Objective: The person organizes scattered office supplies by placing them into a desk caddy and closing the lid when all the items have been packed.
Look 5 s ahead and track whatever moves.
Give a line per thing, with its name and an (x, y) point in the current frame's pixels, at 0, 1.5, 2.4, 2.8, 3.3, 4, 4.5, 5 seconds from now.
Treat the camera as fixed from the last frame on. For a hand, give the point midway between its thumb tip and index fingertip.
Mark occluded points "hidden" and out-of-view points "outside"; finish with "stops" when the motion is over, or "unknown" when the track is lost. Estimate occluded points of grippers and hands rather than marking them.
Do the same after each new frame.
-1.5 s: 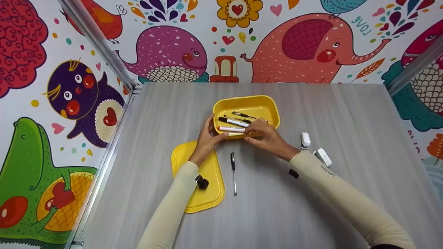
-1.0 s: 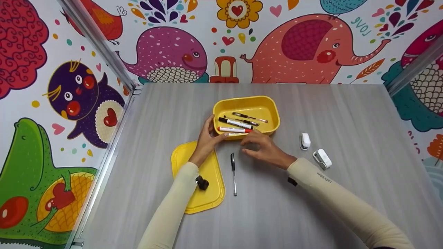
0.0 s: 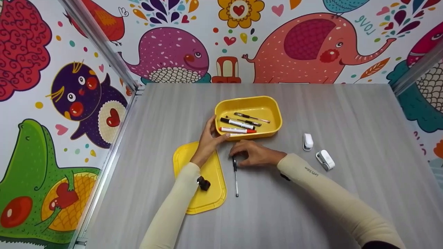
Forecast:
clear pen with black cap: (236, 176) (242, 188) (246, 180) (249, 172) (253, 160) (257, 152) (258, 151) (259, 148)
right hand: (233, 165) (248, 188) (251, 183) (255, 177) (260, 166) (264, 159) (264, 159) (264, 154)

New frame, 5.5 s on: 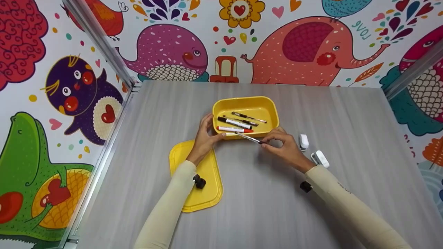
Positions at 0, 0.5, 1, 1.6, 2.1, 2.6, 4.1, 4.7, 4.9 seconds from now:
clear pen with black cap: (255, 140) (252, 131) (250, 124) (246, 118) (239, 114) (237, 116) (244, 125) stops
right hand: (262, 147) (261, 139) (258, 132) (252, 125) (246, 119) (242, 121) (269, 127) (284, 137) (291, 140)

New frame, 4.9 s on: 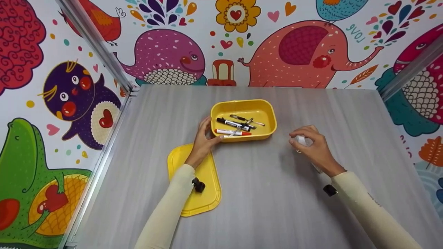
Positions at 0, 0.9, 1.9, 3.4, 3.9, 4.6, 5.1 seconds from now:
small white stapler: (318, 158) (318, 158) (318, 161) (317, 159) (307, 152) (292, 137) (275, 128)
right hand: (289, 142) (316, 153) (319, 166) (318, 165) (309, 158) (295, 142) (278, 133)

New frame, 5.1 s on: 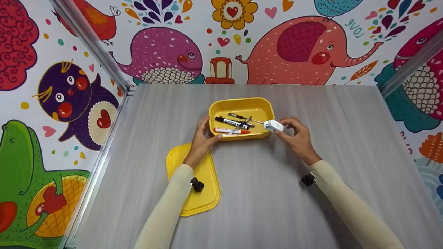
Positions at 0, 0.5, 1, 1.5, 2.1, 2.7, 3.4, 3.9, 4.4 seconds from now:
small white stapler: (273, 127) (262, 125) (257, 119) (258, 114) stops
right hand: (277, 131) (264, 128) (259, 123) (260, 118) (259, 115) (255, 115) (270, 111) (279, 115) (286, 124)

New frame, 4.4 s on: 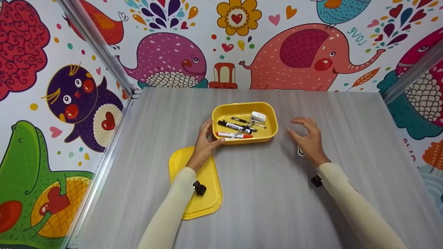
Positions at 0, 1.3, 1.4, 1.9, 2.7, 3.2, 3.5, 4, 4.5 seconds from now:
small white stapler: (301, 149) (302, 147) (302, 148) (302, 147) (303, 146) (303, 146) (303, 143) (300, 137) (292, 131)
right hand: (288, 129) (299, 144) (300, 145) (302, 148) (300, 148) (301, 149) (301, 146) (298, 139) (290, 133)

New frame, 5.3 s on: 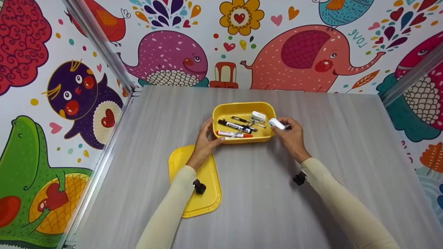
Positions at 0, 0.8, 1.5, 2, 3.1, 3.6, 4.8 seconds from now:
small white stapler: (276, 124) (263, 124) (259, 129) stops
right hand: (274, 127) (261, 128) (256, 133) (256, 134) (263, 129) (268, 134) (263, 149)

